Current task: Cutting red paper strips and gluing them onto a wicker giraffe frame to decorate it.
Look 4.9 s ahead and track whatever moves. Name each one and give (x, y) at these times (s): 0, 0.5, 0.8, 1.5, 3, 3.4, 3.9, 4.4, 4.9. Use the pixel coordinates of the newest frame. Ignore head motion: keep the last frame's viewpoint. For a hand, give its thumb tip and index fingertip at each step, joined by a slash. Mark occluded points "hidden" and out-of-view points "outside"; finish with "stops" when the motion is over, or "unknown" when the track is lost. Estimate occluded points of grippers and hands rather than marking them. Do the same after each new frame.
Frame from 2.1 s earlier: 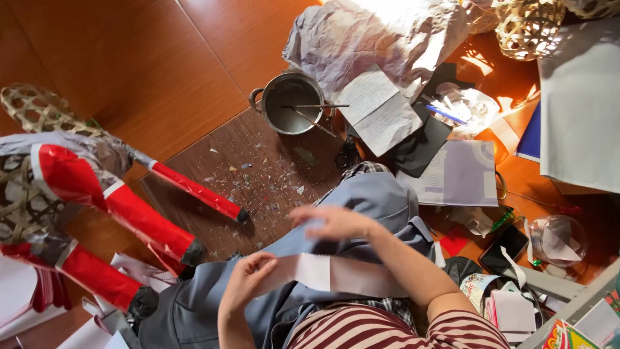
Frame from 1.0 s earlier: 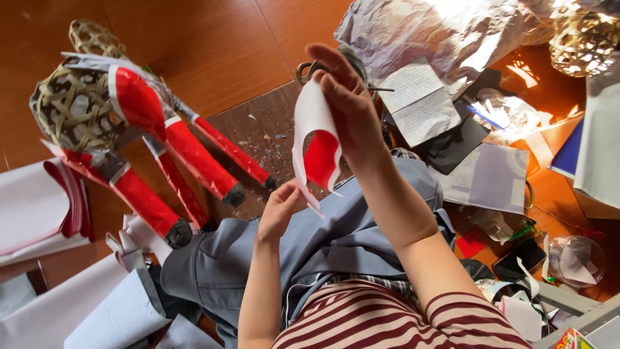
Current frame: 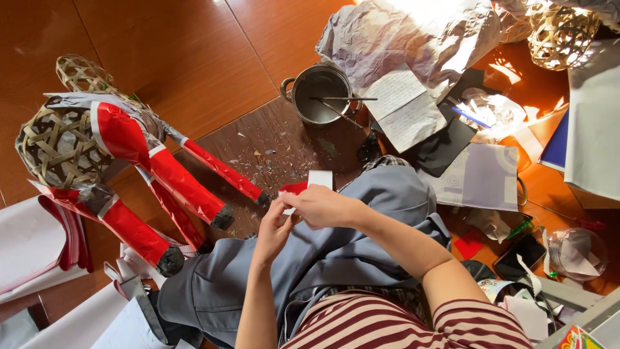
red and white paper strip: (312, 183) (301, 189) (288, 216) (307, 237) (280, 172) stops
red and white paper strip: hidden hidden (322, 222) (284, 211) hidden hidden hidden hidden hidden
glue applicator stick: (342, 114) (342, 114) (342, 114) (342, 114) (350, 101) (322, 120) (312, 124) (280, 135) (273, 146)
left hand: (299, 212)/(300, 201) (291, 214)/(291, 213) (287, 226)/(288, 224) (290, 205)/(305, 214) (294, 209)/(281, 207) (292, 211)/(286, 213) (286, 204)/(281, 206) (290, 212)/(287, 206) (292, 203)/(290, 201)
right hand: (298, 212)/(291, 205) (289, 206)/(293, 213) (292, 196)/(300, 199) (266, 340)/(265, 337) (328, 113)/(331, 113) (330, 137)/(330, 129) (322, 140)/(315, 137) (303, 155)/(297, 157) (298, 159)/(290, 151)

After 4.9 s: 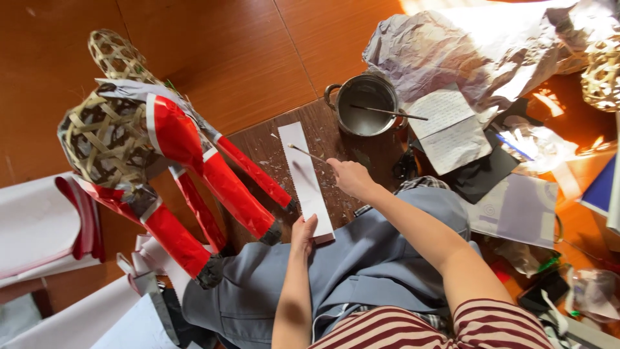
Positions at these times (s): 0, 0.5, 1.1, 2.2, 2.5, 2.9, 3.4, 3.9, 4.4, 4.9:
red and white paper strip: hidden hidden (289, 173) (301, 186) (301, 185) (300, 187) (306, 181) (303, 193) (300, 208) (295, 229)
glue applicator stick: (313, 156) (311, 159) (342, 240) (320, 168) (311, 162) (308, 152) (292, 155) (300, 156) (316, 143) (384, 141)
left hand: (318, 213)/(315, 211) (317, 219)/(316, 216) (308, 212)/(313, 213) (314, 227)/(312, 223) (315, 226)/(314, 223) (316, 227)/(314, 225) (314, 227)/(312, 225) (315, 226)/(312, 223) (317, 230)/(314, 226) (327, 213)/(325, 204)
right hand: (337, 172)/(328, 163) (336, 173)/(326, 163) (370, 254)/(366, 252) (341, 185)/(328, 175) (335, 180)/(321, 168) (327, 173)/(318, 162) (315, 174)/(301, 162) (323, 174)/(307, 164) (335, 166)/(324, 153) (350, 206)/(349, 203)

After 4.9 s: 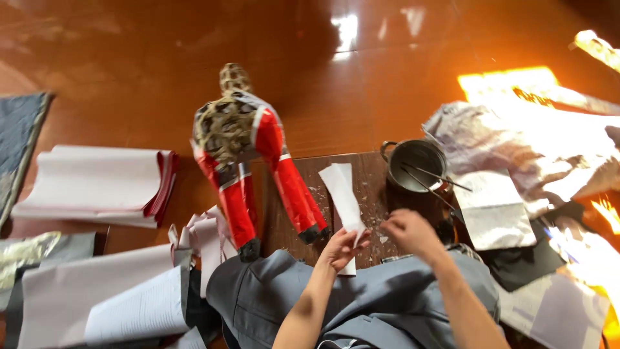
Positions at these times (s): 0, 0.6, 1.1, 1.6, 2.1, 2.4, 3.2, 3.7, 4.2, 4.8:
red and white paper strip: (344, 201) (332, 231) (276, 206) (239, 164) (241, 157) (254, 157) (210, 152) (210, 163) (219, 177) (224, 178)
left hand: (360, 231)/(359, 224) (341, 242)/(335, 240) (221, 212)/(229, 216) (189, 189)/(181, 188) (238, 172)/(229, 167) (231, 165)/(237, 156) (206, 162)/(205, 161) (190, 163)/(191, 161) (192, 166)/(194, 168) (204, 172)/(197, 160)
right hand: (382, 226)/(382, 225) (339, 255)/(340, 254) (277, 214)/(276, 216) (264, 136)/(264, 143) (258, 147)/(261, 155) (272, 148)/(273, 157) (211, 144)/(217, 160) (216, 168)/(208, 136) (213, 169)/(219, 140) (218, 168)/(223, 140)

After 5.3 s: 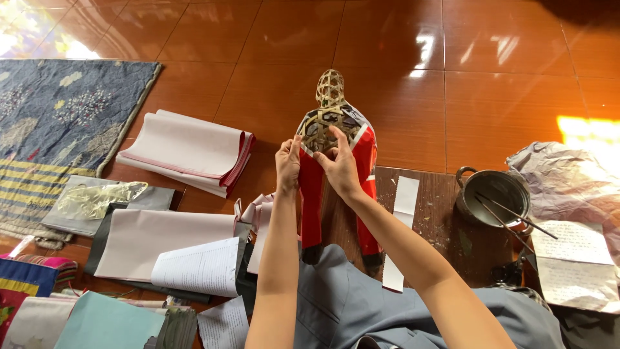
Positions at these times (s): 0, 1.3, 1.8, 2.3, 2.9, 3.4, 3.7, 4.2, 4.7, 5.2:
red and white paper strip: (400, 233) (415, 231) (415, 228) (412, 228) (418, 229) (420, 234) (426, 238) (435, 238) (433, 232) (431, 228)
glue applicator stick: (505, 225) (516, 220) (491, 219) (475, 219) (474, 222) (441, 222) (446, 214) (477, 215) (462, 244) (446, 275)
left hand: (303, 134)/(307, 152) (403, 282)/(389, 269) (401, 281)/(391, 272) (400, 281)/(387, 268) (405, 271)/(394, 261) (403, 275)/(399, 265) (405, 282)/(405, 271) (409, 274)/(412, 268) (416, 257)/(417, 246) (414, 237)/(418, 235)
right hand: (313, 154)/(328, 125) (513, 235)/(509, 233) (501, 230)/(497, 228) (474, 243)/(470, 237) (475, 248)/(470, 240) (456, 247)/(451, 233) (455, 242)/(456, 224) (489, 245)/(489, 230) (479, 270)/(472, 259) (472, 315)/(463, 296)

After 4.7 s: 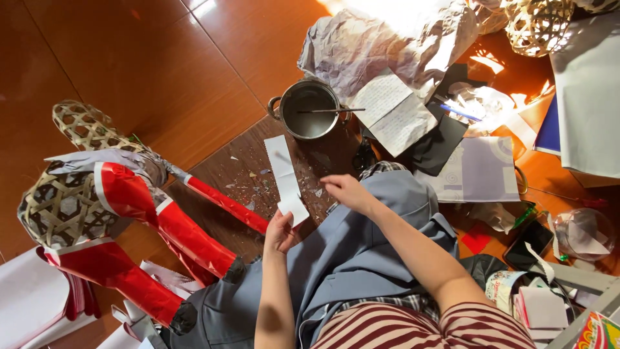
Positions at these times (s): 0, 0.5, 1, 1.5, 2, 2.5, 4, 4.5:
red and white paper strip: (286, 181) (283, 178) (280, 181) (284, 194) (287, 196) (290, 197) (280, 169) (282, 166)
glue applicator stick: (312, 171) (320, 206) (336, 213) (304, 182) (296, 182) (280, 161) (321, 126) (321, 126)
left hand: (293, 210)/(289, 200) (280, 195)/(283, 190) (272, 200)/(281, 193) (291, 226)/(300, 221) (292, 228)/(301, 223) (296, 229)/(304, 224) (277, 177)/(282, 171) (278, 171)/(284, 165)
right hand: (328, 190)/(320, 184) (350, 227)/(336, 217) (359, 228)/(344, 219) (327, 195)/(316, 186) (316, 194)/(305, 187) (300, 177)/(290, 167) (263, 270)/(263, 255) (269, 313)/(281, 311)

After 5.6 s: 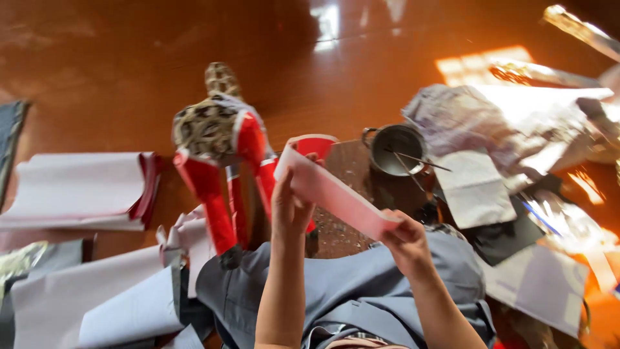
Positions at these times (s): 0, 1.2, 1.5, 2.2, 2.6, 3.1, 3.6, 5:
red and white paper strip: (325, 187) (247, 158) (235, 169) (237, 175) (232, 173) (229, 175) (224, 169) (252, 145)
left hand: (286, 160)/(302, 150) (219, 169)/(233, 171) (222, 168)/(246, 177) (235, 170)/(263, 197) (226, 173)/(243, 171) (215, 175)/(229, 174) (219, 159)/(252, 161) (269, 168)/(265, 150)
right hand: (377, 234)/(385, 232) (269, 140)/(266, 136) (252, 171)/(247, 172) (247, 163)/(249, 170) (256, 183)/(247, 180) (249, 189)/(245, 177) (243, 169)/(238, 168) (263, 135)/(268, 136)

